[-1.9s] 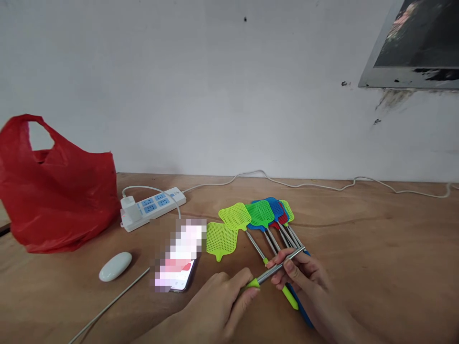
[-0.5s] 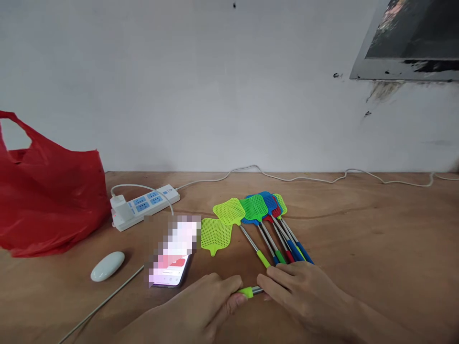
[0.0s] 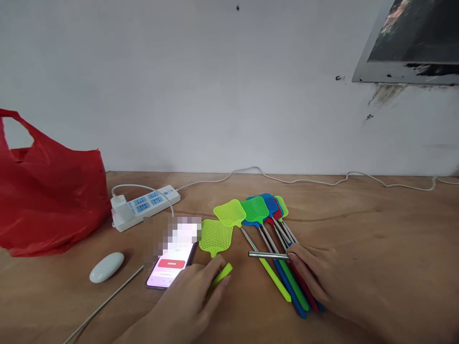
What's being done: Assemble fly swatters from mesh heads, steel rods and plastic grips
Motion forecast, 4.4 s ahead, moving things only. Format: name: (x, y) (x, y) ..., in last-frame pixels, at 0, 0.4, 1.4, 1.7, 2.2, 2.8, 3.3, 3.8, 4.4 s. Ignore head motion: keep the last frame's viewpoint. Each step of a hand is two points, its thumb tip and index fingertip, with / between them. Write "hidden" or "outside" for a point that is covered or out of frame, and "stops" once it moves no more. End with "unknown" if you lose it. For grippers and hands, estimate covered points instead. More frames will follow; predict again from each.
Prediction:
lime green plastic grip: (219, 277) hidden hidden (198, 255) stops
telescopic steel rod: (283, 256) (275, 256) (293, 241) (280, 255) (292, 255) (277, 252) (261, 270) (255, 270) (250, 271)
left hand: (223, 279)/(224, 285) (207, 252)/(208, 248) (214, 258)/(215, 266) (222, 262)/(221, 277) (222, 262)/(220, 276) (219, 257)/(223, 253) (231, 272)/(235, 279) (233, 271)/(229, 280) (221, 276)/(219, 288)
right hand: (294, 256)/(298, 275) (281, 252)/(287, 271) (291, 235)/(287, 245) (277, 238)/(276, 248) (281, 234)/(278, 249) (278, 250)/(267, 247) (268, 272)/(262, 267) (270, 271)/(270, 283) (284, 269)/(293, 286)

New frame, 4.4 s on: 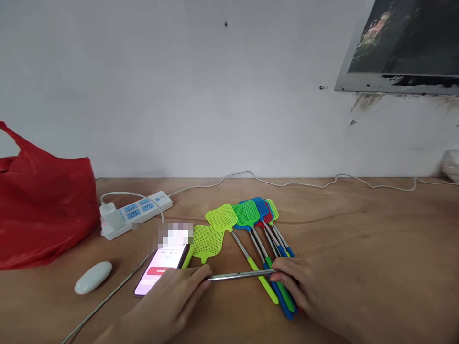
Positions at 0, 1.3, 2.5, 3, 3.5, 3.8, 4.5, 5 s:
telescopic steel rod: (238, 275) (238, 295) (236, 281) (231, 291) (226, 287) (225, 293) (235, 275) (223, 268)
left hand: (209, 282)/(208, 294) (230, 296)/(222, 312) (201, 288)/(193, 303) (219, 299)/(208, 313) (220, 292)/(209, 309) (226, 296)/(216, 311) (230, 287)/(217, 305) (216, 279)/(207, 302)
right hand: (271, 272)/(280, 289) (266, 294)/(271, 312) unknown

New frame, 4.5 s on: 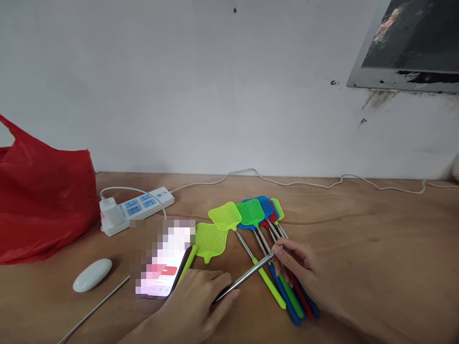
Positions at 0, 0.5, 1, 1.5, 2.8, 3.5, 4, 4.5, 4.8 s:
telescopic steel rod: (242, 278) (229, 269) (222, 279) (227, 274) (242, 288) stops
lime green mesh swatter head: (225, 216) (225, 216) (225, 216) (225, 216) (256, 195) (248, 213) (244, 231) (233, 265) (231, 260)
telescopic steel rod: (247, 248) (247, 248) (247, 248) (247, 248) (284, 237) (296, 267) (298, 264) (291, 281) (288, 282)
lime green plastic grip: (270, 284) (270, 284) (270, 284) (265, 281) (327, 294) (359, 339) (353, 317) (348, 301) (352, 308)
left hand: (236, 290)/(223, 308) (222, 280)/(211, 304) (228, 297)/(207, 314) (228, 302)/(225, 307) (224, 289)/(226, 299) (223, 282)/(225, 293) (206, 248)/(215, 255) (226, 266)/(226, 283) (225, 262)/(221, 276)
right hand: (273, 245)/(276, 270) (275, 250)/(269, 256) (269, 261)/(267, 270) (267, 280)/(262, 274) (290, 244)/(278, 224) (281, 247)/(265, 256) (284, 260)/(271, 253) (272, 276)/(272, 286) (270, 275)/(273, 285)

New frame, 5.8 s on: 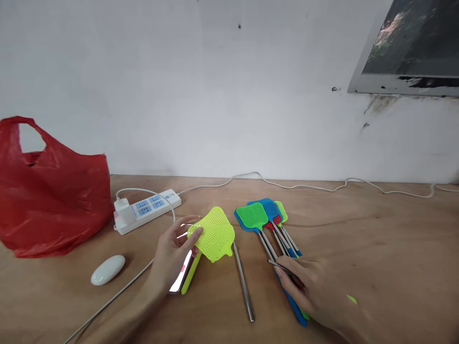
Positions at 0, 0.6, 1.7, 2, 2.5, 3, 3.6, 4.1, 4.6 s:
lime green mesh swatter head: (213, 234) (218, 242) (218, 238) stops
telescopic steel rod: (294, 275) (292, 278) (295, 266) (350, 280) (322, 244) (299, 248) (283, 252) (294, 242) (297, 249)
lime green plastic grip: (351, 298) (349, 298) (315, 270) (308, 265) (301, 283) (268, 274) (248, 272) (245, 279) (217, 284)
left hand: (208, 229)/(201, 222) (221, 261)/(223, 249) (214, 258)/(219, 253) (213, 259)/(217, 253) (214, 260)/(218, 253) (215, 259)/(221, 255) (236, 283)/(231, 288) (230, 290)/(221, 296) (222, 286)/(208, 296)
right hand: (281, 268)/(280, 278) (278, 272)/(273, 276) (287, 266)/(280, 265) (334, 284)/(314, 274) (323, 230)/(313, 243) (301, 237)/(292, 248) (287, 244)/(278, 251) (307, 231)/(298, 239) (309, 230)/(301, 241)

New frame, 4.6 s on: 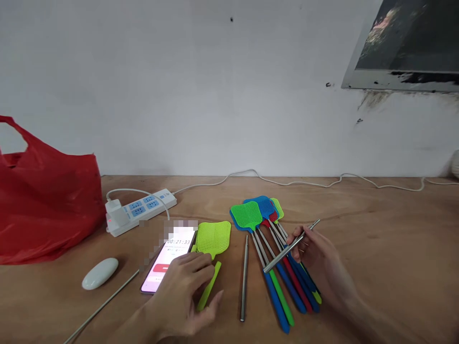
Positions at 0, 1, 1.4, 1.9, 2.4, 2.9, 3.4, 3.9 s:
telescopic steel rod: (292, 246) (289, 256) (289, 258) (286, 259) (268, 258) (252, 262) (252, 281) (248, 285)
lime green plastic grip: (209, 286) (195, 273) stops
left hand: (217, 286)/(203, 297) (197, 254)/(202, 243) (198, 252)/(199, 246) (202, 250)/(206, 245) (224, 275)/(229, 275) (220, 273)/(221, 280) (231, 292)/(223, 296) (230, 290)/(215, 308)
right hand: (303, 226)/(296, 238) (295, 233)/(287, 249) (295, 235)/(287, 252) (294, 235)/(285, 249) (285, 241)/(274, 247) (273, 258)/(267, 260) (268, 275)/(273, 286) (272, 279)/(271, 292)

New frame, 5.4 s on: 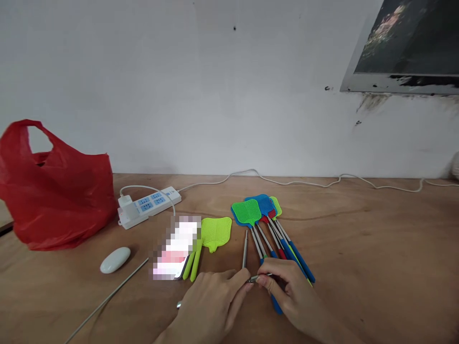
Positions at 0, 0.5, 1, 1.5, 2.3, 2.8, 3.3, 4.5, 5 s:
telescopic steel rod: (250, 280) (238, 279) (243, 288) (239, 286) (245, 285) (242, 277) (242, 251) (241, 248) (241, 252)
left hand: (247, 285)/(243, 298) (231, 284)/(225, 298) (233, 293)/(231, 303) (227, 289)/(220, 301) (224, 287)/(214, 300) (221, 276)/(210, 287) (220, 255)/(211, 264) (226, 249)/(220, 258) (228, 256)/(225, 261)
right hand: (253, 273)/(263, 295) (273, 271)/(275, 285) (257, 293)/(258, 302) (262, 287)/(268, 301) (266, 286)/(267, 294) (272, 274)/(278, 289) (271, 249)/(273, 260) (263, 245)/(263, 255) (262, 252)/(258, 259)

